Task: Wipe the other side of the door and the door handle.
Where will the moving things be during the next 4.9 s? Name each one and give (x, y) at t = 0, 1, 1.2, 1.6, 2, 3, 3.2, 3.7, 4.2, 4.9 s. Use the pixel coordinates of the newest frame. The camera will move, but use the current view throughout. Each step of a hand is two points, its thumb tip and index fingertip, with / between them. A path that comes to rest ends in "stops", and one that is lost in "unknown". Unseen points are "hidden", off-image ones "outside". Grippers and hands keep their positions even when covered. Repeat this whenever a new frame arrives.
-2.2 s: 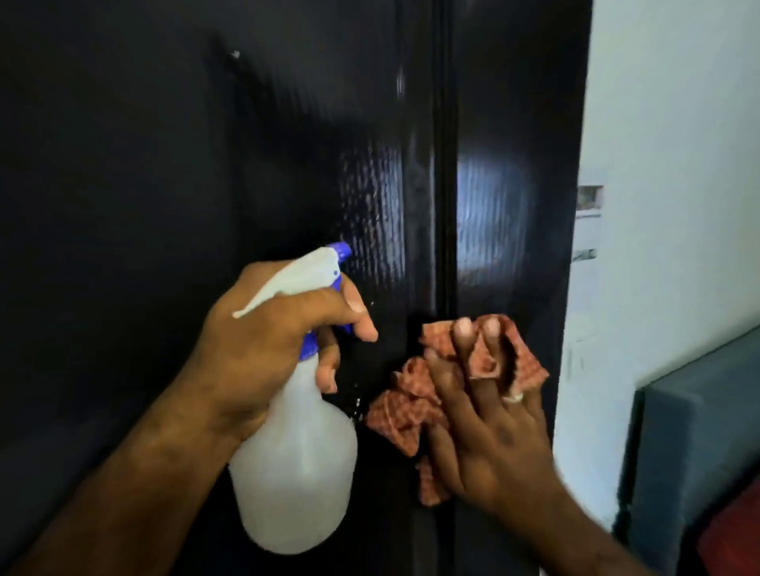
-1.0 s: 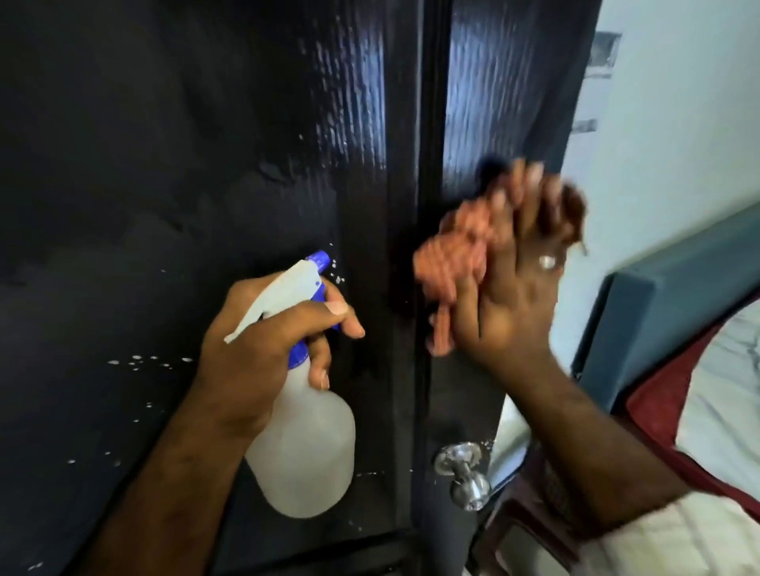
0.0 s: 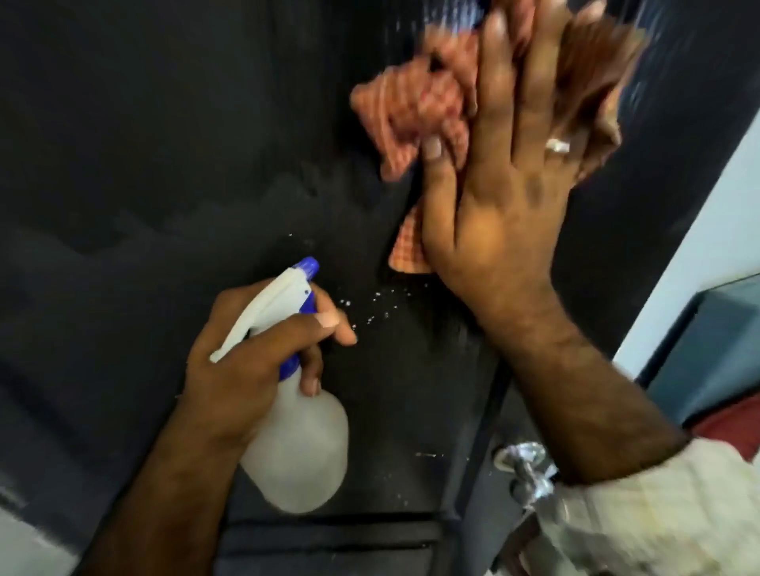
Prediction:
white spray bottle with blue nozzle: (293, 410) (184, 426) (155, 433) (114, 438) (96, 440) outside outside outside outside outside
red checkered cloth: (457, 101) (314, 92) (323, 301) (302, 289) (240, 196) (87, 201) (189, 355) (125, 380) outside outside
left hand: (343, 308)/(341, 324) (219, 328)/(230, 342) (195, 335)/(200, 348) (158, 339)/(167, 348) (143, 339)/(143, 350) (25, 402)/(39, 403) outside/(28, 418) outside outside outside
right hand: (436, 136)/(496, 45) (316, 118)/(379, 27) (302, 329)/(287, 263) (287, 324)/(267, 261) (225, 249)/(216, 166) (88, 251)/(29, 171) (221, 381)/(146, 340) (182, 408)/(101, 378) (26, 376)/outside (15, 442)/outside

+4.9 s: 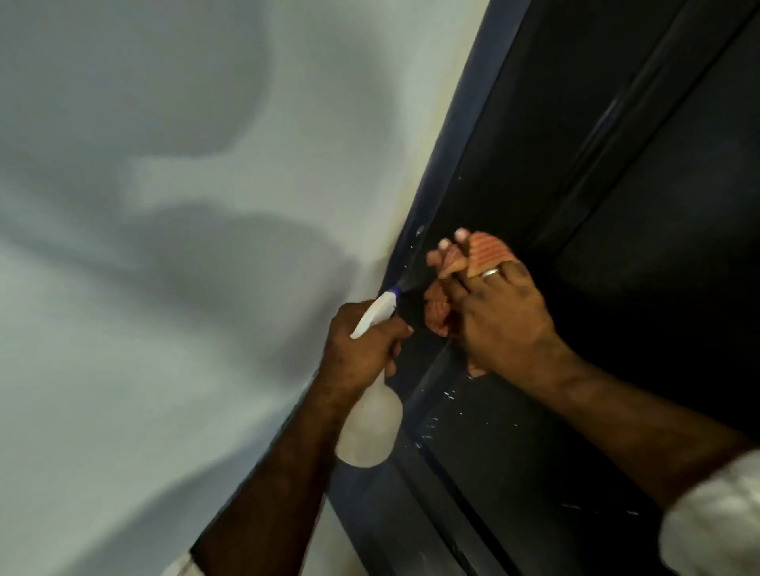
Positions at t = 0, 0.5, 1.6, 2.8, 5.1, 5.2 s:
white spray bottle with blue nozzle: (373, 401) (366, 387) (400, 402) outside outside outside
red checkered cloth: (457, 279) (419, 274) (477, 346) outside outside outside
left hand: (403, 320)/(399, 328) (387, 304)/(374, 294) (436, 326)/(438, 332) outside outside unknown
right hand: (454, 329)/(442, 243) (405, 313)/(387, 270) (488, 404)/(477, 320) outside outside unknown

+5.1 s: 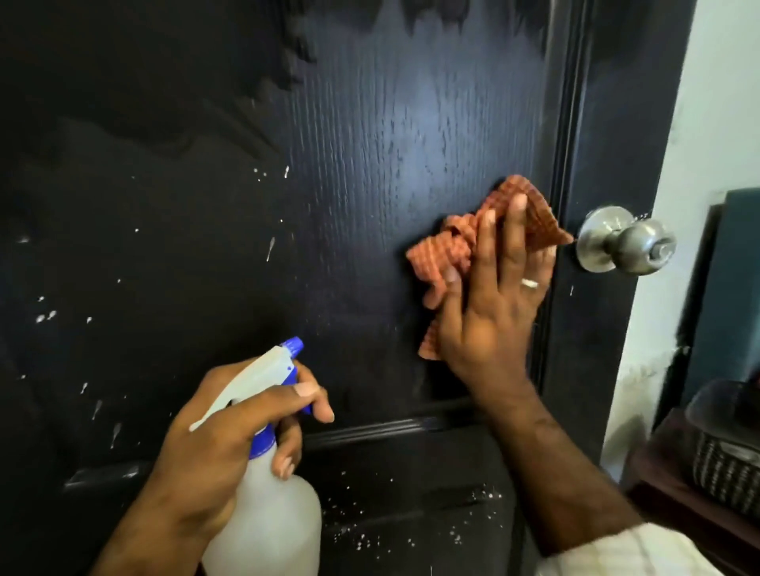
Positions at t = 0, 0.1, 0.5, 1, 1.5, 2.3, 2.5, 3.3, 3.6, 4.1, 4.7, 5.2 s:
white spray bottle with blue nozzle: (261, 493) (266, 482) (285, 440) (305, 395) (244, 411) (122, 446) (101, 447) outside outside outside outside outside
red checkered cloth: (469, 243) (470, 241) (474, 231) (479, 219) (437, 179) (277, 311) (298, 148) (120, 337) (14, 139) (2, 220) (33, 317) (99, 409)

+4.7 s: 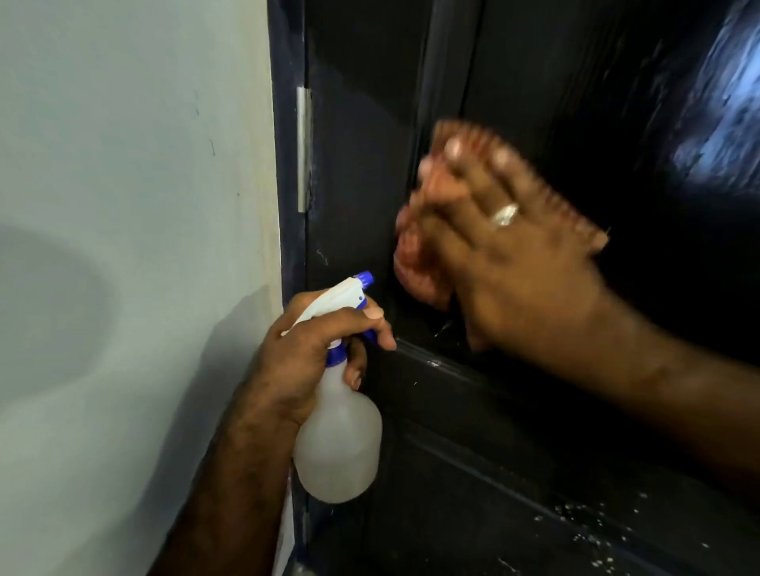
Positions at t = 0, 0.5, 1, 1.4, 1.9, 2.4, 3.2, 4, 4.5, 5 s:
white spray bottle with blue nozzle: (336, 404) (341, 411) (330, 417) (331, 415) (310, 412) (281, 416) (270, 478) (268, 458) (281, 421) (289, 431)
red checkered cloth: (445, 202) (447, 306) (405, 337) (407, 331) (400, 252) (318, 248) (316, 214) (326, 281) (360, 304) (337, 262)
left hand: (376, 308)/(390, 327) (382, 317)/(394, 335) (367, 327)/(376, 343) (361, 330)/(369, 341) (338, 326)/(346, 336) (305, 324)/(312, 334) (285, 391)/(298, 386) (288, 366)/(303, 370) (302, 313)/(313, 326) (309, 332)/(319, 341)
right hand: (454, 271)/(432, 188) (481, 351)/(444, 282) (421, 375)/(391, 328) (429, 370)/(392, 311) (422, 242)/(418, 221) (335, 268)/(334, 221) (336, 229)/(333, 179) (355, 294)/(319, 246) (382, 305)/(328, 264) (353, 297)/(310, 216)

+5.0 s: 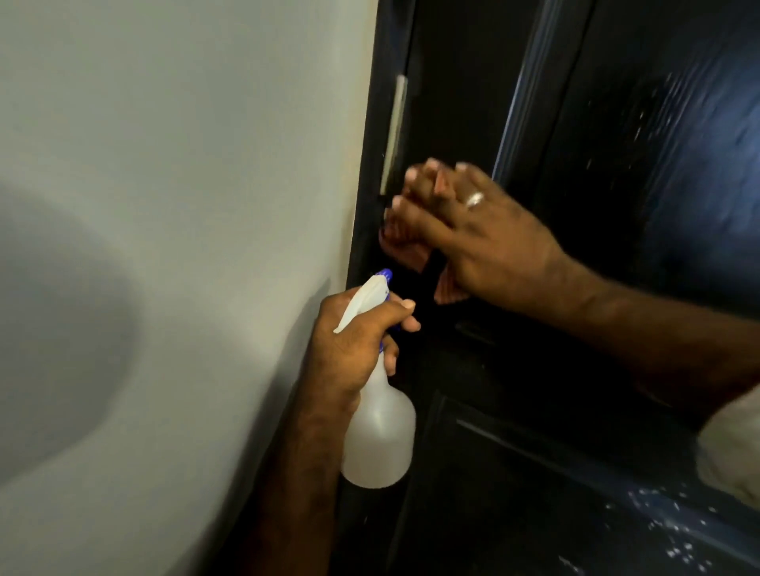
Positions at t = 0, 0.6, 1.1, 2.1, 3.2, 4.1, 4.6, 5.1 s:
white spray bottle with blue nozzle: (379, 399) (362, 537) (366, 522) (462, 452) (589, 417) outside outside outside
red checkered cloth: (422, 238) (402, 272) (420, 377) (563, 309) (667, 251) outside outside outside
left hand: (399, 300)/(407, 310) (374, 466)/(365, 465) (376, 469)/(367, 455) (502, 369)/(501, 380) (636, 352)/(640, 348) outside outside outside
right hand: (431, 274)/(404, 189) (407, 316)/(417, 234) (423, 396)/(408, 359) (607, 305)/(598, 272) (690, 272)/(705, 218) outside outside outside

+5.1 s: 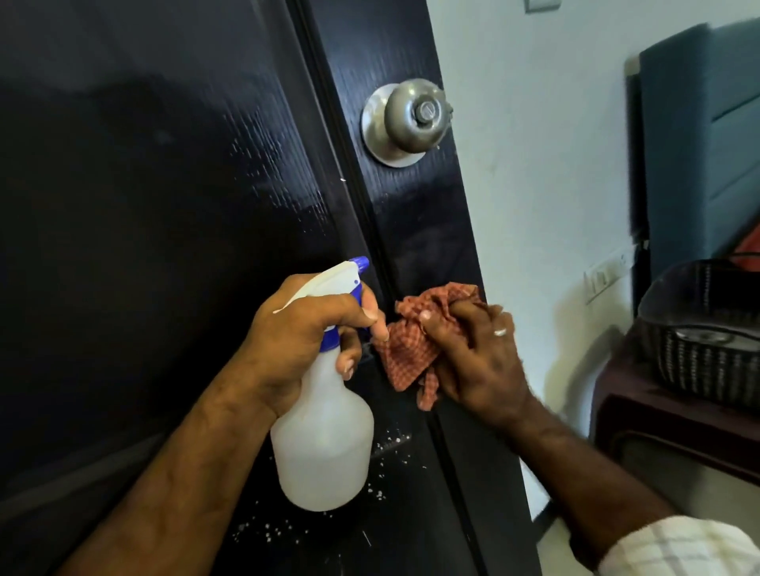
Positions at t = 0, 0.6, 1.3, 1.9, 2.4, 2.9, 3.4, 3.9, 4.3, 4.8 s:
white spray bottle with blue nozzle: (323, 401) (318, 441) (301, 390) (300, 446) (300, 482) (261, 556) outside outside outside outside
red checkered cloth: (418, 333) (433, 241) (395, 326) (397, 301) (399, 282) (430, 330) (409, 339) (233, 402) (277, 403) (162, 451)
left hand: (372, 317)/(379, 322) (361, 354)/(364, 365) (342, 323)/(345, 340) unknown
right hand: (439, 339)/(432, 304) (440, 261)/(454, 220) (402, 316)/(398, 289) unknown

